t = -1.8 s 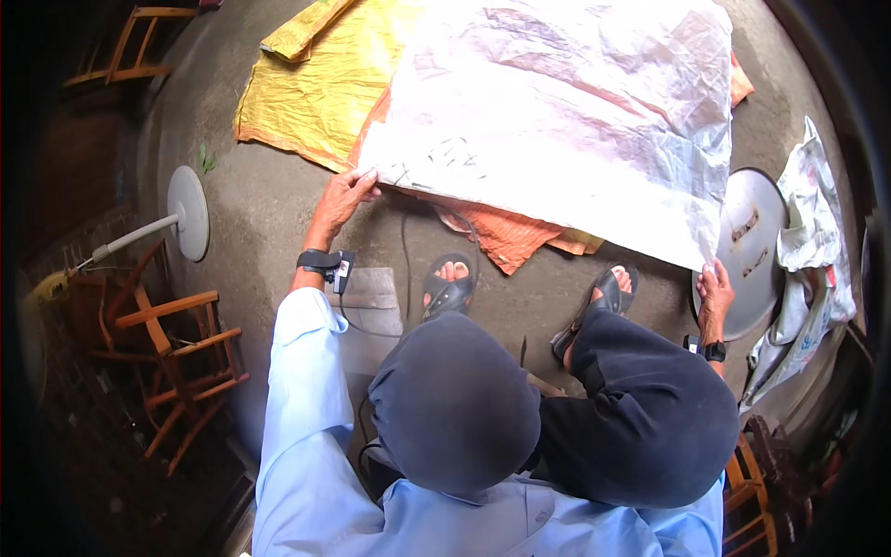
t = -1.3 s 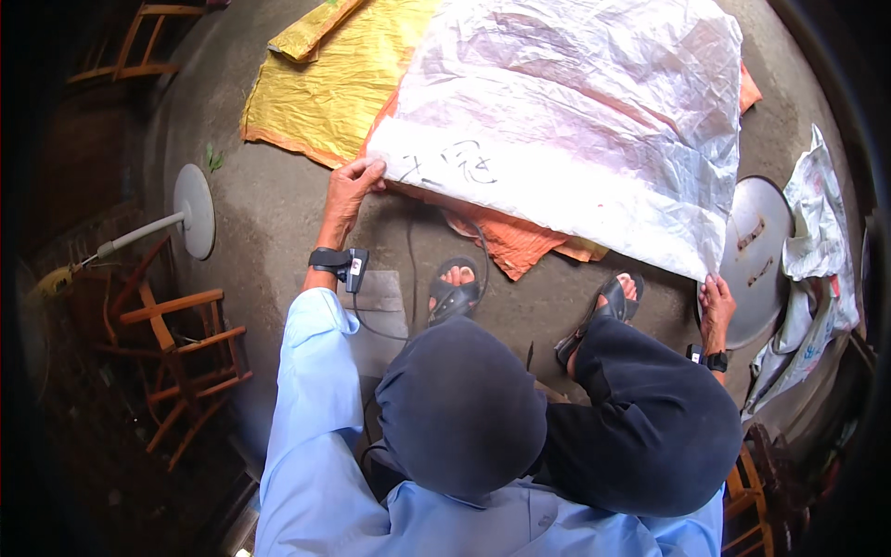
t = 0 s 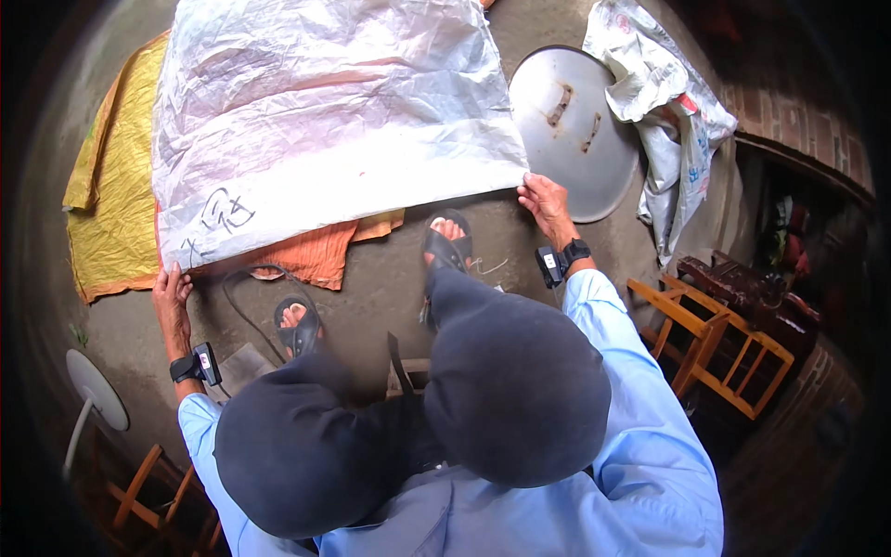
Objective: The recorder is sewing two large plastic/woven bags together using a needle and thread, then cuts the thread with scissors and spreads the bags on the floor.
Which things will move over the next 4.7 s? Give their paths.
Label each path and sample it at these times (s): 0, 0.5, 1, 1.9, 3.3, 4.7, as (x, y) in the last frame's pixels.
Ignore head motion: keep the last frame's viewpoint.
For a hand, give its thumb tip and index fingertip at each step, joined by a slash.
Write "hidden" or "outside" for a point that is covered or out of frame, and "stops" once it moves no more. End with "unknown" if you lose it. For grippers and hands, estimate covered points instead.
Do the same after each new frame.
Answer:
white woven bag with black characters: (331, 100) (315, 109) (307, 107) (317, 118) (310, 122) (326, 130)
left hand: (173, 264)/(176, 260) (175, 262)/(180, 261) (180, 263)/(185, 262) (178, 255)/(181, 268) (184, 249)/(180, 252) (239, 230)/(230, 232)

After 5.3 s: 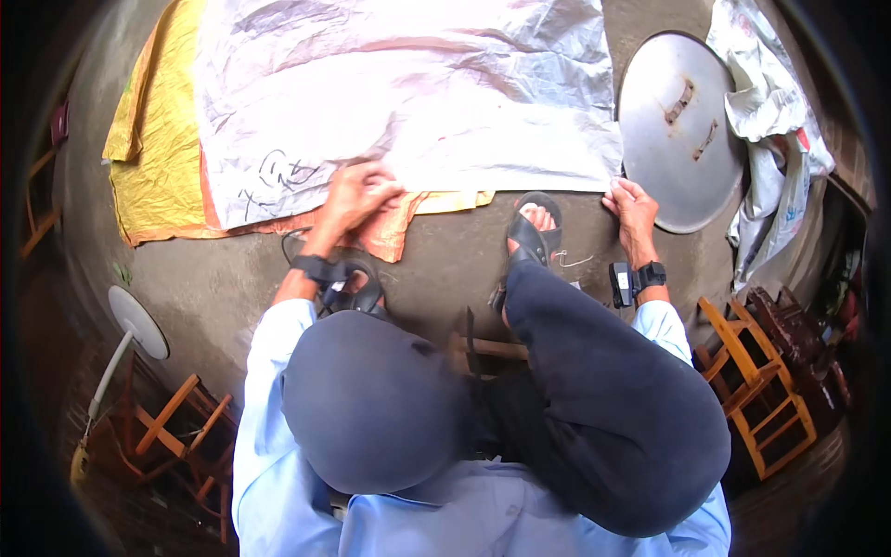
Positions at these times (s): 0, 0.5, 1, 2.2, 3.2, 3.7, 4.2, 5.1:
white woven bag with black characters: (404, 84) (403, 81) (405, 88) (407, 66) (397, 67) (396, 69) (383, 77) (393, 89)
left hand: (396, 186)/(394, 185) (421, 215)/(421, 210) (430, 202)/(429, 193) (448, 189)/(456, 186) (334, 188)/(336, 189) (269, 194)/(272, 194) (215, 205)/(213, 195) (457, 215)/(467, 213)
right hand: (612, 183)/(612, 180) (612, 182)/(613, 178) (616, 183)/(616, 179) (661, 195)/(659, 186) (660, 198)/(658, 190) (661, 202)/(659, 196) (646, 208)/(644, 199) (634, 219)/(631, 210)

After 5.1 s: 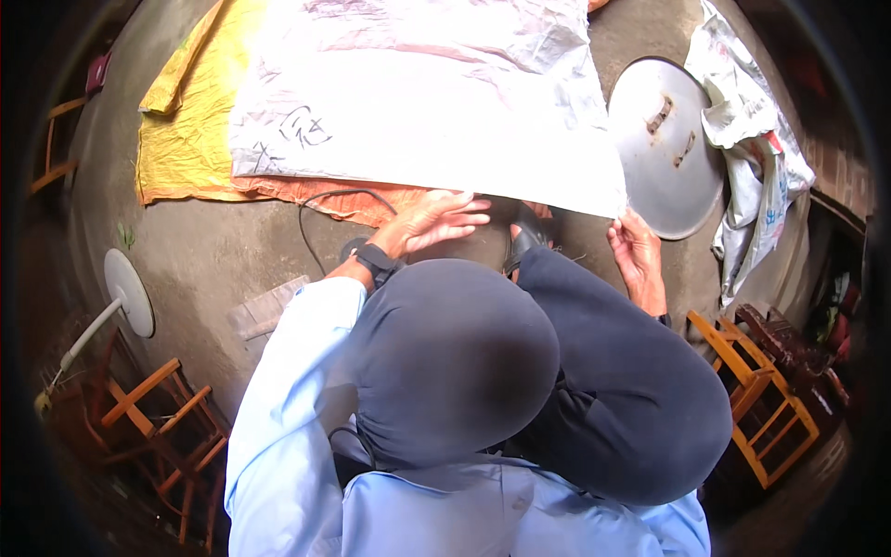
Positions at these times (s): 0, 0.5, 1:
white woven bag with black characters: (425, 86) (434, 90) (442, 63)
left hand: (468, 196)/(475, 200) (445, 177)/(443, 182) (417, 139)/(424, 147)

